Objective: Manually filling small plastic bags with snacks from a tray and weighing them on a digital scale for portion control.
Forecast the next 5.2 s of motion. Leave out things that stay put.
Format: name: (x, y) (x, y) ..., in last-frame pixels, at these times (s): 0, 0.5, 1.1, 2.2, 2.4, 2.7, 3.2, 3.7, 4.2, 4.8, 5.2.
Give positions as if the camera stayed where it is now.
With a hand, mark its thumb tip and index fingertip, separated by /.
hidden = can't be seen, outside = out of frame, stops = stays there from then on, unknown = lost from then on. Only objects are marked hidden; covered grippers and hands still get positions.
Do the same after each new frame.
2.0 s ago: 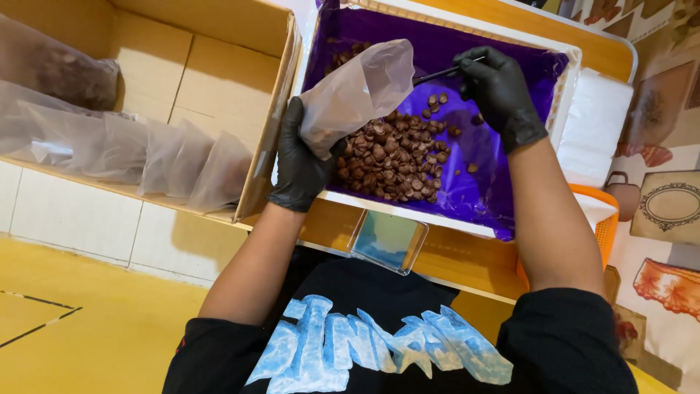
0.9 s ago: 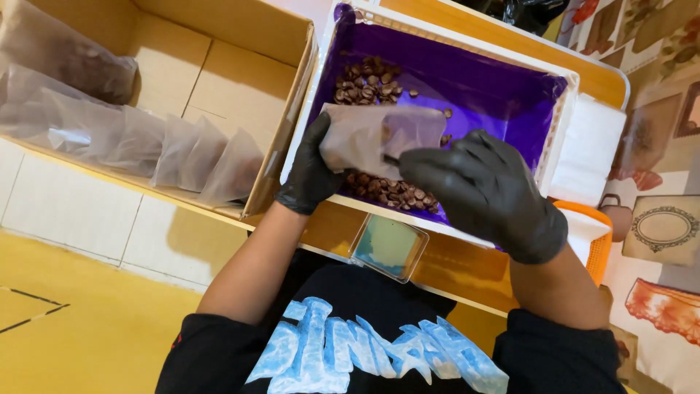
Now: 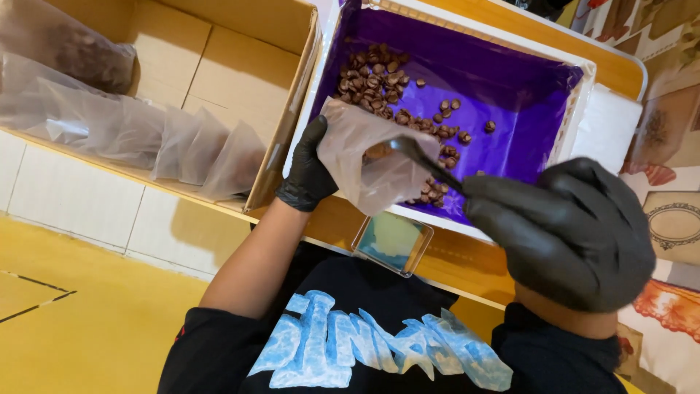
translucent plastic snack bag: (374, 155) (377, 161) (380, 163) (382, 148) (374, 148) (374, 164) (375, 160) (349, 107) (341, 105) (350, 103) (364, 96)
black spoon: (433, 167) (403, 179) (418, 183) (411, 160) (403, 173) (436, 185) (429, 185) (517, 87) (448, 77) (434, 79) (466, 65)
left hand: (324, 119)/(351, 113) (331, 126)/(359, 121) (330, 127)/(359, 120) (332, 128)/(358, 116) (330, 124)/(351, 114) (325, 122)/(352, 114) (315, 113)/(356, 108) (298, 108)/(332, 90) (295, 107)/(323, 89) (301, 106)/(329, 90) (311, 99)/(331, 87)
right hand: (493, 199)/(468, 196) (424, 203)/(402, 188) (455, 208)/(441, 206) (442, 201)/(425, 187) (421, 215)/(410, 200) (477, 226)/(463, 222) (473, 226)/(458, 222) (653, 108)/(604, 149) (476, 71)/(475, 72) (462, 78)/(459, 72) (511, 67)/(504, 59)

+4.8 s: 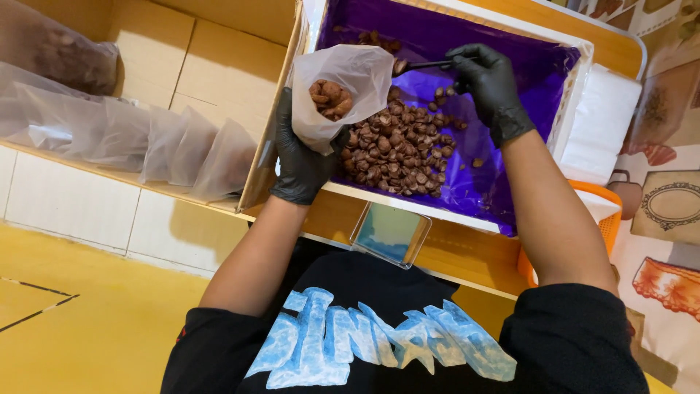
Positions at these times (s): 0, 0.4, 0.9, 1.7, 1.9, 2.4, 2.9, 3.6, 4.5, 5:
translucent plastic snack bag: (338, 93) (352, 86) (357, 84) (356, 142) (356, 139) (351, 148) (357, 154) (360, 160) (361, 148) (360, 150)
black spoon: (425, 65) (457, 48) (475, 38) (401, 155) (365, 155) (386, 161) (378, 171) (378, 162) (393, 161) (376, 169)
left hand: (287, 99)/(316, 81) (297, 91)/(318, 77) (306, 87)/(329, 78) (298, 97)/(322, 87) (297, 95)/(321, 85) (296, 97)/(320, 87) (293, 101)/(317, 89) (290, 102)/(316, 88) (287, 100)/(314, 83) (283, 101)/(313, 83)
right hand: (454, 62)/(450, 56) (503, 48)/(496, 40) (567, 39)/(544, 22) (464, 210)/(448, 186) (417, 177)/(378, 175) (448, 217)/(407, 196) (420, 219)/(392, 194) (397, 196)/(384, 172) (435, 188)/(406, 166) (418, 203)/(389, 181)

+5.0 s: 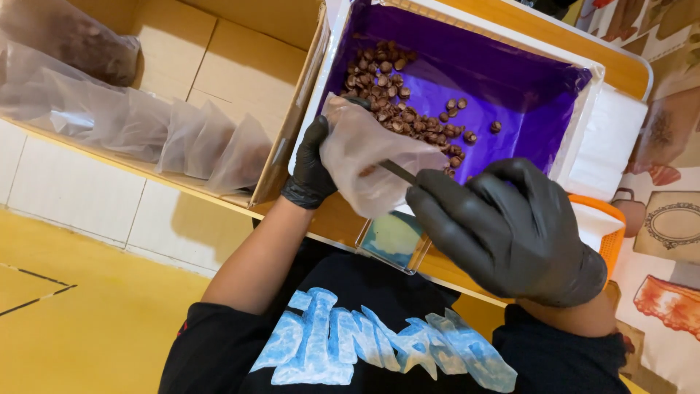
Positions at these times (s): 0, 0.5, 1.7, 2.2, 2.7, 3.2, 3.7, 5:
translucent plastic snack bag: (374, 155) (377, 157) (344, 107) (373, 98) (383, 97) (381, 97) (378, 104) (391, 122)
black spoon: (400, 173) (411, 177) (432, 118) (479, 94) (490, 68) (516, 137) (444, 116) (429, 124)
left hand: (303, 104)/(332, 88) (301, 105)/(331, 88) (301, 103)/(333, 86) (315, 94)/(345, 80) (324, 92)/(355, 82) (316, 92)/(353, 79) (318, 100)/(347, 88) (330, 98)/(367, 92)
right hand: (439, 208)/(412, 186) (450, 220)/(429, 196) (457, 105)/(448, 106) (518, 86)/(509, 78) (583, 51)/(575, 57) (564, 133)/(554, 122) (467, 110)/(463, 109) (478, 129)/(462, 133)

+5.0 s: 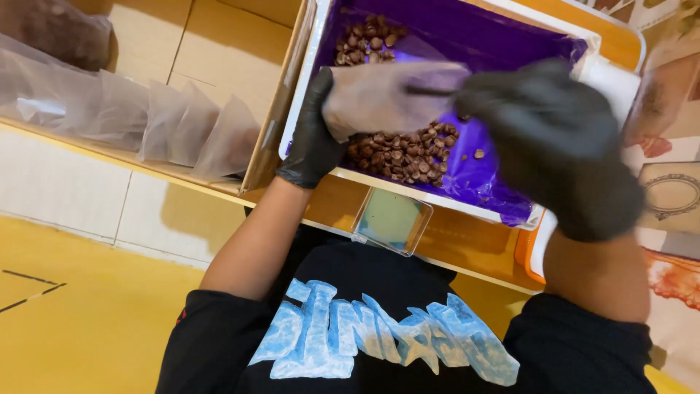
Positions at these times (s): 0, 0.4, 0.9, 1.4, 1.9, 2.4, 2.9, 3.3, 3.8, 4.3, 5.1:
translucent plastic snack bag: (388, 97) (390, 104) (387, 99) (388, 110) (380, 90) (383, 92) (387, 100) (383, 104) (375, 81) (468, 127) (397, 297)
black spoon: (433, 92) (424, 104) (433, 96) (426, 116) (442, 98) (444, 113) (453, 124) (432, 122) (516, 168) (480, 233) hidden
left hand: (323, 73)/(361, 67) (330, 77)/(366, 74) (329, 76)/(364, 70) (334, 82)/(366, 79) (331, 80)/(357, 75) (337, 89)/(362, 82) (329, 84)/(359, 81) (333, 92)/(364, 87) (319, 84)/(341, 71) (397, 160)/(389, 131) (394, 296)/(390, 285)
right hand: (486, 95)/(469, 100) (468, 112)/(442, 110) (490, 112)/(467, 104) (474, 131)/(451, 127) (509, 120)/(482, 113) (472, 138)/(448, 118) (523, 156)/(494, 142) (479, 152)/(450, 137) (544, 185)/(537, 174) (475, 245)/(516, 215) (399, 331)/(417, 296)

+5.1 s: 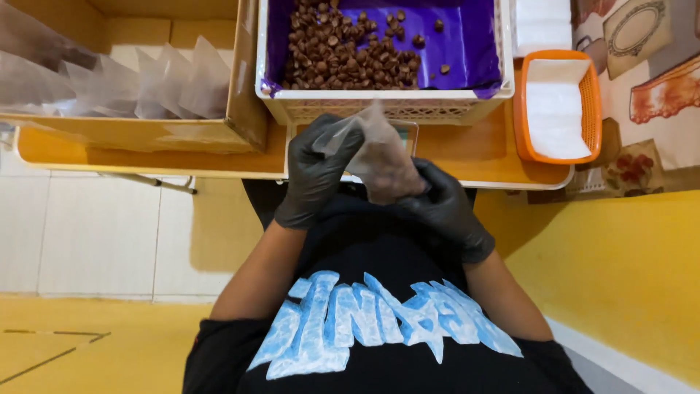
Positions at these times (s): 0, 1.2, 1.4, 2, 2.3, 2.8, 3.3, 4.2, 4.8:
translucent plastic snack bag: (377, 153) (444, 133) (450, 130) (438, 139) (434, 139) (384, 138) (379, 138) (377, 142) (372, 145)
left hand: (366, 133)/(360, 127) (348, 169)/(334, 133) (353, 181)/(341, 140) (359, 179)/(346, 138) (359, 180)/(343, 138) (367, 146)/(353, 121) (353, 138)/(338, 125) (352, 143)/(340, 130) (335, 139)/(332, 137)
right hand: (397, 203)/(404, 162) (467, 138)/(456, 121) (470, 141)/(461, 122) (468, 145)/(461, 122) (471, 143)/(472, 122) (419, 146)/(443, 118) (403, 139)/(427, 115) (398, 137)/(419, 119) (410, 143)/(427, 128)

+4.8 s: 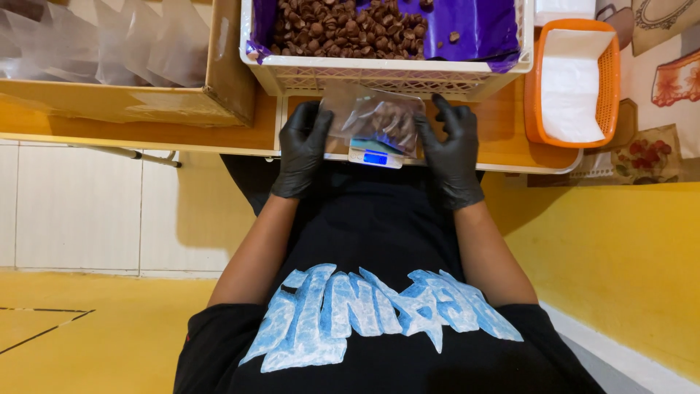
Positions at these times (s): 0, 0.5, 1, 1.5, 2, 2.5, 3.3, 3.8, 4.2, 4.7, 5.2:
translucent plastic snack bag: (373, 119) (371, 115) (371, 115) (371, 115) (371, 115) (371, 115) (422, 86) (405, 113) (393, 141) (396, 123) (342, 22)
left hand: (332, 111)/(328, 108) (321, 120)/(314, 117) (323, 121)/(318, 120) (324, 120)/(316, 120) (323, 121)/(316, 122) (309, 109)/(311, 115) (440, 117)/(427, 110) (374, 103)/(345, 81) (396, 168)/(386, 55) (385, 127)/(373, 67) (353, 51)/outside
right hand: (416, 118)/(435, 101) (454, 124)/(459, 116) (458, 122)/(460, 118) (459, 124)/(458, 119) (458, 122)/(459, 118) (458, 122)/(460, 118) (379, 175)/(453, 83) (358, 168)/(375, 138) (381, 129)/(401, 85) (437, 138)/(469, 111) outside

